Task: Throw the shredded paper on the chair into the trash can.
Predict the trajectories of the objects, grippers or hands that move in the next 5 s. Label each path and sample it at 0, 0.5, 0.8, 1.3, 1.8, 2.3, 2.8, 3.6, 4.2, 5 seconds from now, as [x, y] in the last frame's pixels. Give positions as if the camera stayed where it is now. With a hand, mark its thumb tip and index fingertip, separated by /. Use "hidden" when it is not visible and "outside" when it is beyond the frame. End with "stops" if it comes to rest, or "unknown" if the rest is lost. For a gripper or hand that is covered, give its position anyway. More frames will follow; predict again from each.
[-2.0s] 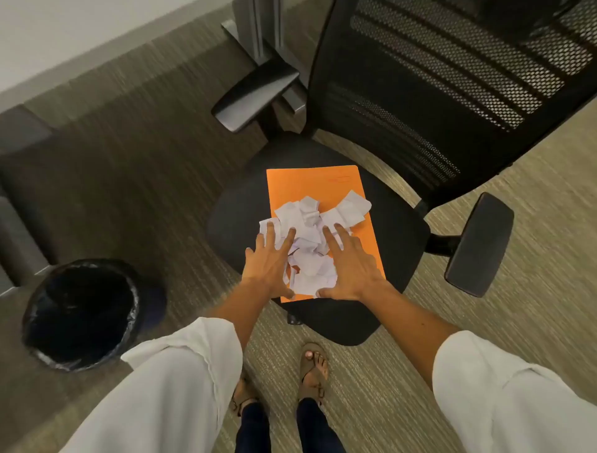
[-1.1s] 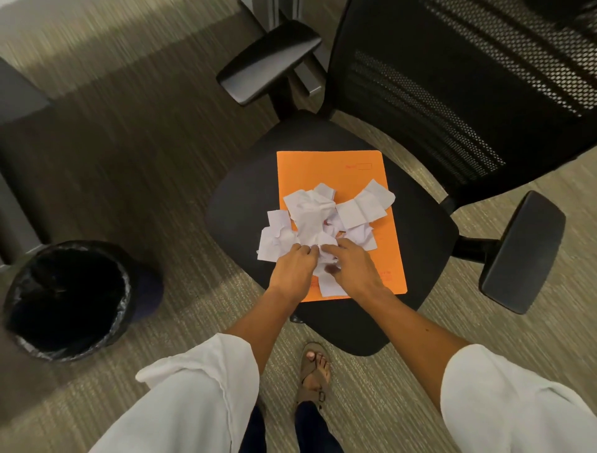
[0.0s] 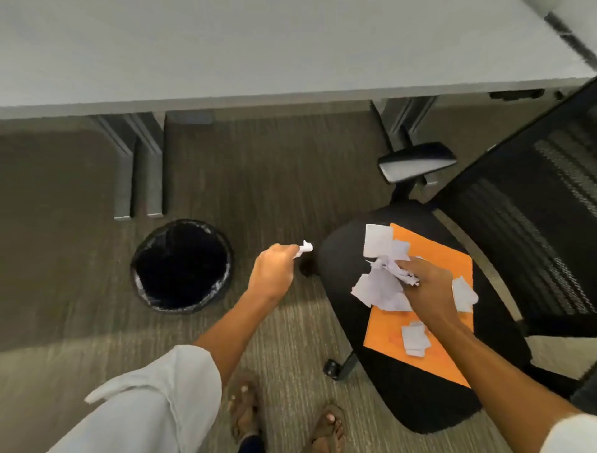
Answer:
handful of white paper scraps: [303, 248] [145, 244] [159, 263] [141, 267] hidden hidden hidden hidden hidden hidden
handful of white paper scraps: [387, 262] [306, 232] [272, 238] [205, 262] [190, 273] stops
handful of white paper scraps: hidden hidden hidden hidden [364, 284] [364, 284] [364, 284] [382, 289] [375, 273] [229, 252]
handful of white paper scraps: [415, 339] [415, 339] [415, 339] [415, 339] [415, 339] [415, 339] [415, 339] [398, 327] [401, 330] [296, 251]
left hand: [286, 262]/[295, 255] [143, 256]/[139, 241] [134, 240]/[113, 244] [78, 285]/[117, 301] [104, 277]/[130, 293] [224, 263]/[218, 268] [345, 293]/[323, 253] [371, 303]/[389, 285] [380, 280]/[379, 276] [229, 261]/[227, 256]
right hand: [400, 273]/[396, 264] [273, 236]/[277, 224] [233, 237]/[232, 226] [171, 258]/[168, 250] [188, 275]/[208, 238] [275, 270]/[289, 248] [389, 304]/[416, 288] [399, 333]/[418, 318] [403, 333]/[413, 322] [281, 250]/[282, 251]

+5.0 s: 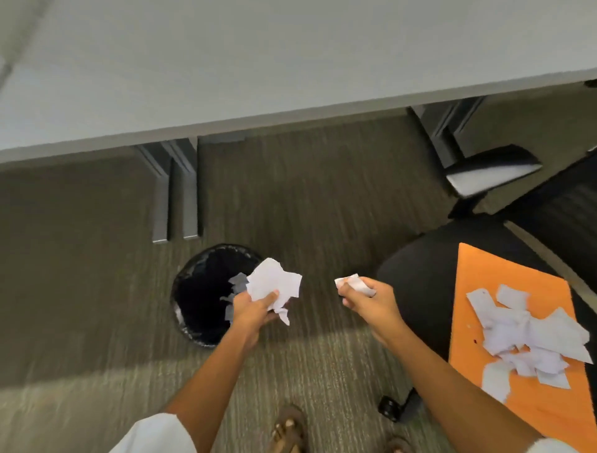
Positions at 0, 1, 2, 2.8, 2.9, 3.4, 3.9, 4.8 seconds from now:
handful of white paper scraps: [273, 284] [198, 292] hidden hidden hidden hidden hidden hidden
handful of white paper scraps: [354, 285] [212, 296] hidden hidden hidden hidden hidden hidden
handful of white paper scraps: [499, 327] [499, 327] [499, 327] [506, 309] [504, 308] [496, 323] [520, 358] [418, 299]
handful of white paper scraps: [555, 341] hidden [565, 331] [573, 336] [566, 335] [547, 343] [553, 357] [551, 299]
left hand: [277, 297]/[273, 290] [163, 276]/[186, 294] [484, 358]/[455, 301] [498, 373]/[530, 304] [499, 372]/[530, 305] [492, 352]/[497, 323] [497, 336]/[502, 335] [400, 283]/[400, 274]
right hand: [339, 286]/[340, 288] [230, 261]/[235, 273] [547, 324]/[562, 327] [533, 379]/[541, 299] [525, 374]/[534, 299] [528, 353]/[513, 327] [547, 355]/[537, 350] [509, 301]/[511, 293]

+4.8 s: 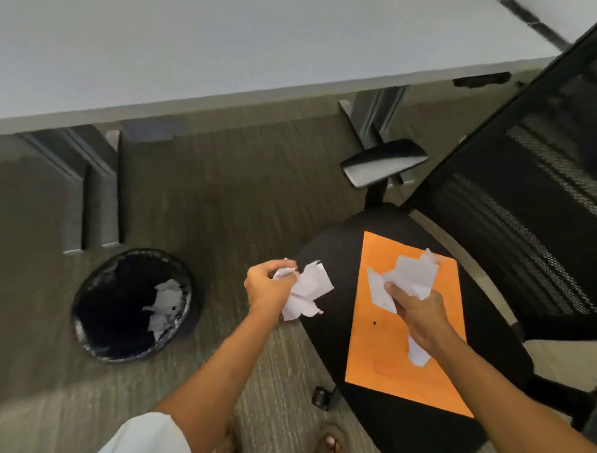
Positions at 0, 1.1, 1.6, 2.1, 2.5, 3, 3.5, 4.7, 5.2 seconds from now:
handful of white paper scraps: [304, 290] [52, 301] hidden hidden hidden hidden hidden hidden hidden
handful of white paper scraps: [409, 277] [96, 279] hidden hidden hidden hidden hidden hidden hidden
left hand: [295, 275]/[295, 266] [24, 279]/[60, 290] [86, 271]/[117, 288] [274, 274]/[274, 279] [344, 316]/[362, 298] [340, 322]/[359, 302] [333, 312]/[334, 318] [269, 287]/[277, 286] unknown
right hand: [389, 283]/[393, 275] [82, 277]/[107, 284] [174, 258]/[184, 278] [324, 252]/[323, 256] [420, 310]/[421, 307] [428, 328]/[433, 322] [423, 334]/[429, 326] [398, 301]/[401, 306] unknown

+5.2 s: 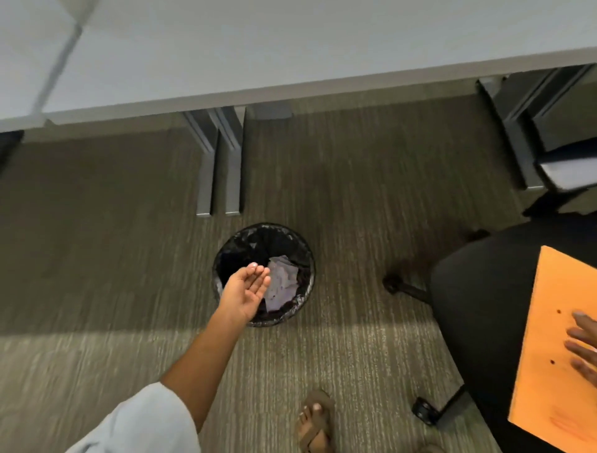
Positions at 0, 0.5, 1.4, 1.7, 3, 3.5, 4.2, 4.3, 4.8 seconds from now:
handful of white paper scraps: outside outside outside outside outside outside [467, 276] [431, 273] [268, 274]
handful of white paper scraps: outside outside outside outside outside outside [512, 283] [474, 276] [301, 269]

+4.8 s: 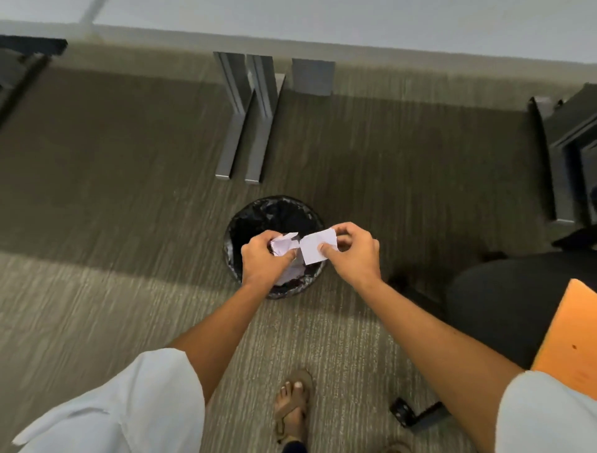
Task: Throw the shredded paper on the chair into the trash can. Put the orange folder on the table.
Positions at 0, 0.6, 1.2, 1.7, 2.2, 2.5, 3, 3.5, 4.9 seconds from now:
orange folder: [572, 341] [572, 341] [572, 341] [572, 341] [589, 402] [592, 410] outside outside outside
handful of white paper scraps: [318, 246] [256, 239] hidden hidden hidden hidden hidden hidden hidden
left hand: [297, 254]/[286, 244] [210, 210]/[229, 239] [297, 229]/[303, 257] [481, 341]/[462, 339] [540, 404]/[517, 379] [524, 398]/[533, 391] outside outside outside
right hand: [322, 246]/[329, 235] [275, 210]/[298, 223] [384, 230]/[371, 245] outside outside outside outside unknown

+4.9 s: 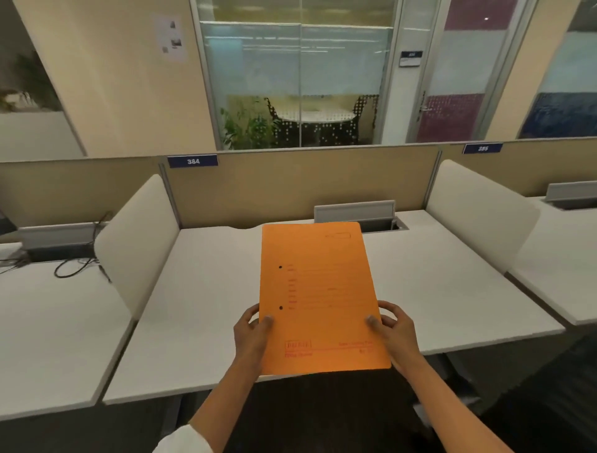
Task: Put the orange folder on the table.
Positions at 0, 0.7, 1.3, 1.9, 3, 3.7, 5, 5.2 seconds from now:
orange folder: [318, 296] [297, 245] [292, 227] [292, 240] [289, 240] [289, 234] [287, 229] [287, 229]
left hand: [270, 312]/[263, 304] [253, 253]/[247, 250] [258, 242]/[254, 236] [264, 255]/[268, 247] [283, 268]/[277, 255] [282, 260]/[276, 247] [297, 249]/[289, 240] [305, 252]/[296, 241]
right hand: [366, 315]/[376, 303] [337, 258]/[348, 252] [324, 235]/[331, 231] [319, 251]/[321, 244] [305, 258]/[306, 254] [304, 253]/[304, 247] [306, 250]/[311, 242] [316, 247]/[323, 244]

